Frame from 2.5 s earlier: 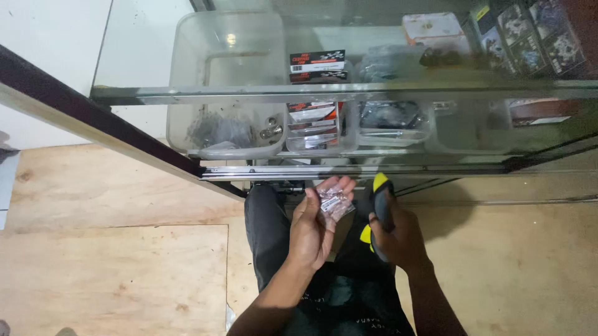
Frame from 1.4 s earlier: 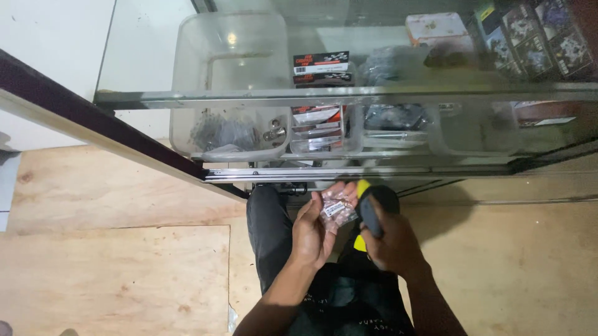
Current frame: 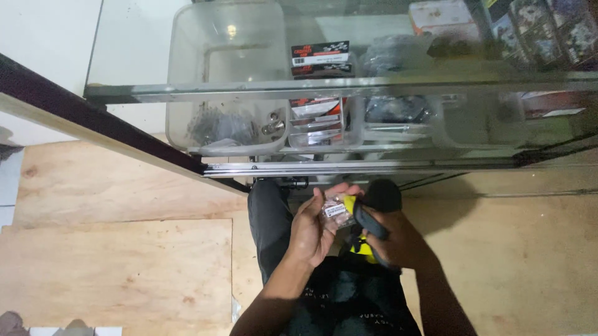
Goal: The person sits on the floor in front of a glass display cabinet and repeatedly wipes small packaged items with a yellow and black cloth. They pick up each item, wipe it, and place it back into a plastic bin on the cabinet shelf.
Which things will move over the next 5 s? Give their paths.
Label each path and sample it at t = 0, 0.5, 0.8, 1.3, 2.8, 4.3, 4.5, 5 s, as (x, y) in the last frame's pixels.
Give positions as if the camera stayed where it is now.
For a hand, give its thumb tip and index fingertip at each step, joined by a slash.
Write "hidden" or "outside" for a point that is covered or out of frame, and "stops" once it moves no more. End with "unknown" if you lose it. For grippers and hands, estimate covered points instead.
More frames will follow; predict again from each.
yellow and black cloth: (366, 224) (374, 209) (388, 204) (363, 223) (353, 212) (346, 233) (355, 240) (367, 233)
small clear packet of metal parts: (337, 211) (347, 204) (357, 194) (342, 193) (340, 193) (344, 202) (347, 202) (336, 196)
left hand: (315, 187)/(344, 184) (330, 187)/(354, 181) (319, 196)/(335, 178) (330, 194)/(345, 184) (327, 191)/(342, 192) (336, 192)/(343, 191) (336, 196)/(347, 188) (319, 180)/(338, 176)
right hand: (364, 238)/(355, 219) (353, 213)/(365, 200) (370, 205)/(391, 203) (358, 238)/(355, 219) (353, 234)/(348, 198) (355, 251)/(335, 226) (365, 259)/(348, 252) (362, 250)/(359, 222)

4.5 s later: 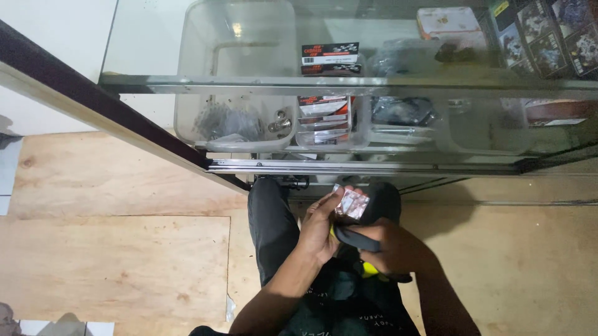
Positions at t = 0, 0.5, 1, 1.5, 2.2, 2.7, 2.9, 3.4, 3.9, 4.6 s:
yellow and black cloth: (357, 241) (369, 234) (376, 215) (356, 221) (360, 223) (366, 214) (369, 228) (373, 233) (383, 243) (414, 211)
small clear packet of metal parts: (350, 203) (340, 196) (343, 206) (343, 208) (341, 202) (349, 206) (348, 205) (348, 206) (353, 216) (381, 209)
left hand: (340, 196)/(350, 188) (324, 180)/(342, 176) (346, 213)/(347, 188) (354, 219)/(358, 186) (335, 200)/(343, 184) (334, 204)/(349, 190) (331, 199)/(352, 189) (334, 195)/(360, 191) (344, 211)/(354, 194) (357, 198)/(367, 191)
right hand: (366, 259)/(349, 252) (363, 251)/(360, 223) (379, 233)/(368, 213) (357, 237)/(342, 219) (362, 247)/(355, 229) (355, 230)/(372, 203) (365, 250)/(361, 238) (375, 251)/(361, 231) (387, 253)/(377, 238) (396, 219)/(409, 206)

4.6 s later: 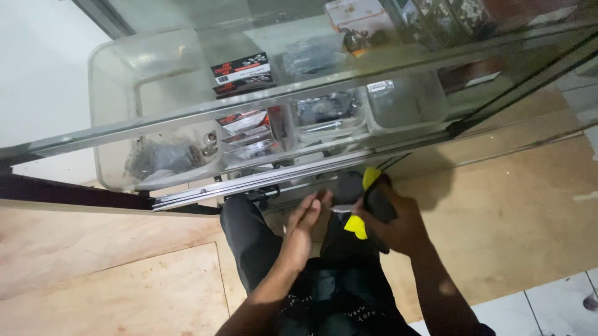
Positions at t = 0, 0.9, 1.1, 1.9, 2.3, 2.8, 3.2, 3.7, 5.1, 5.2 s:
yellow and black cloth: (373, 203) (413, 200) (421, 203) (420, 205) (422, 205) (420, 209) (409, 220) (377, 223) (348, 255) (353, 254)
left hand: (315, 203)/(326, 193) (405, 93)/(424, 63) (403, 77)/(416, 59) (404, 58)/(395, 61) (404, 59)/(415, 43) (409, 60)/(405, 46) (364, 226)/(376, 210) (146, 207)/(149, 176) (321, 245)/(324, 244) (330, 249)/(330, 240)
right hand: (357, 215)/(368, 200) (392, 193)/(401, 187) (399, 196)/(406, 192) (405, 201)/(411, 192) (406, 203)/(413, 193) (405, 206)/(413, 193) (402, 218)/(415, 199) (367, 226)/(371, 209) (343, 251)/(345, 253) (349, 249)/(349, 250)

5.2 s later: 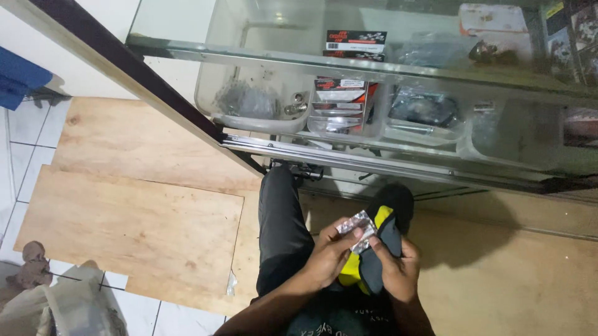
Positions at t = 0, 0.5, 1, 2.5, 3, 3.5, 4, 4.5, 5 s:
yellow and black cloth: (377, 250) (350, 223) (361, 217) (353, 207) (360, 213) (351, 210) (365, 202) (360, 203) (352, 218)
small clear packet of metal parts: (358, 231) (336, 197) (338, 197) (363, 183) (348, 181) (355, 179) (348, 185) (351, 179) (360, 186)
left hand: (359, 235)/(362, 227) (332, 201)/(347, 189) (330, 197)/(345, 185) (336, 175)/(379, 187) (332, 173)/(361, 174) (336, 171)/(364, 169) (334, 180)/(348, 177) (342, 170)/(366, 172) (336, 177)/(364, 179)
right hand: (375, 244)/(375, 244) (347, 235)/(349, 210) (353, 232)/(364, 204) (352, 227)/(350, 191) (356, 231)/(344, 208) (354, 236)/(344, 199) (364, 227)/(370, 188) (350, 219)/(352, 192) (354, 231)/(351, 205)

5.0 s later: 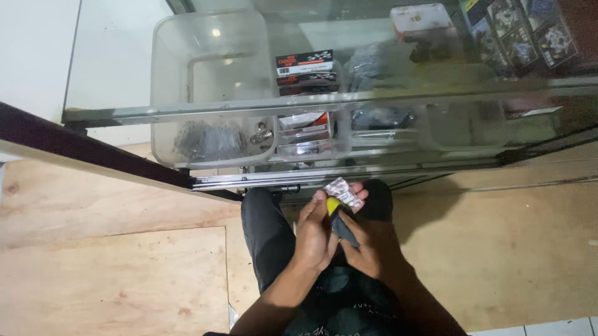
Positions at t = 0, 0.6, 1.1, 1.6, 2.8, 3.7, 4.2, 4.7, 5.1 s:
yellow and black cloth: (341, 224) (362, 233) (385, 215) (372, 218) (384, 224) (368, 223) (375, 220) (366, 228) (355, 220)
small clear packet of metal parts: (343, 194) (347, 197) (346, 207) (342, 209) (339, 200) (335, 210) (335, 206) (341, 199) (332, 199)
left hand: (318, 190)/(345, 185) (331, 195)/(340, 199) (333, 195)/(347, 196) (332, 193)/(345, 196) (324, 184)/(343, 188) (320, 195)/(334, 203) (319, 191)/(336, 195) (322, 192)/(337, 196) (318, 185)/(338, 183)
right hand: (346, 237)/(338, 212) (366, 240)/(351, 232) (393, 222)/(381, 213) (373, 229)/(363, 217) (386, 231)/(381, 229) (371, 231)/(365, 212) (379, 227)/(373, 225) (371, 236)/(358, 227) (348, 233)/(344, 214)

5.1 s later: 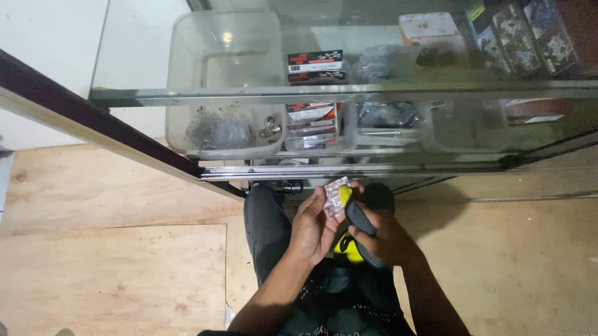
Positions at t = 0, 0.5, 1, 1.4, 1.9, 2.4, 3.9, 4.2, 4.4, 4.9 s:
yellow and black cloth: (357, 220) (352, 218) (353, 215) (350, 211) (345, 209) (340, 226) (342, 225) (355, 228) (338, 224) (340, 225)
left hand: (322, 182)/(342, 181) (313, 186)/(331, 184) (313, 191)/(332, 188) (322, 189)/(343, 189) (320, 191)/(342, 188) (321, 186)/(349, 181) (327, 186)/(348, 179) (320, 183)/(353, 177) (315, 181)/(353, 180) (319, 180)/(358, 186)
right hand: (350, 233)/(345, 214) (352, 236)/(344, 202) (355, 236)/(346, 201) (354, 230)/(344, 195) (349, 227)/(342, 192) (345, 245)/(330, 214) (346, 243)/(333, 209) (355, 242)/(345, 218) (342, 245)/(330, 211) (344, 243)/(331, 206)

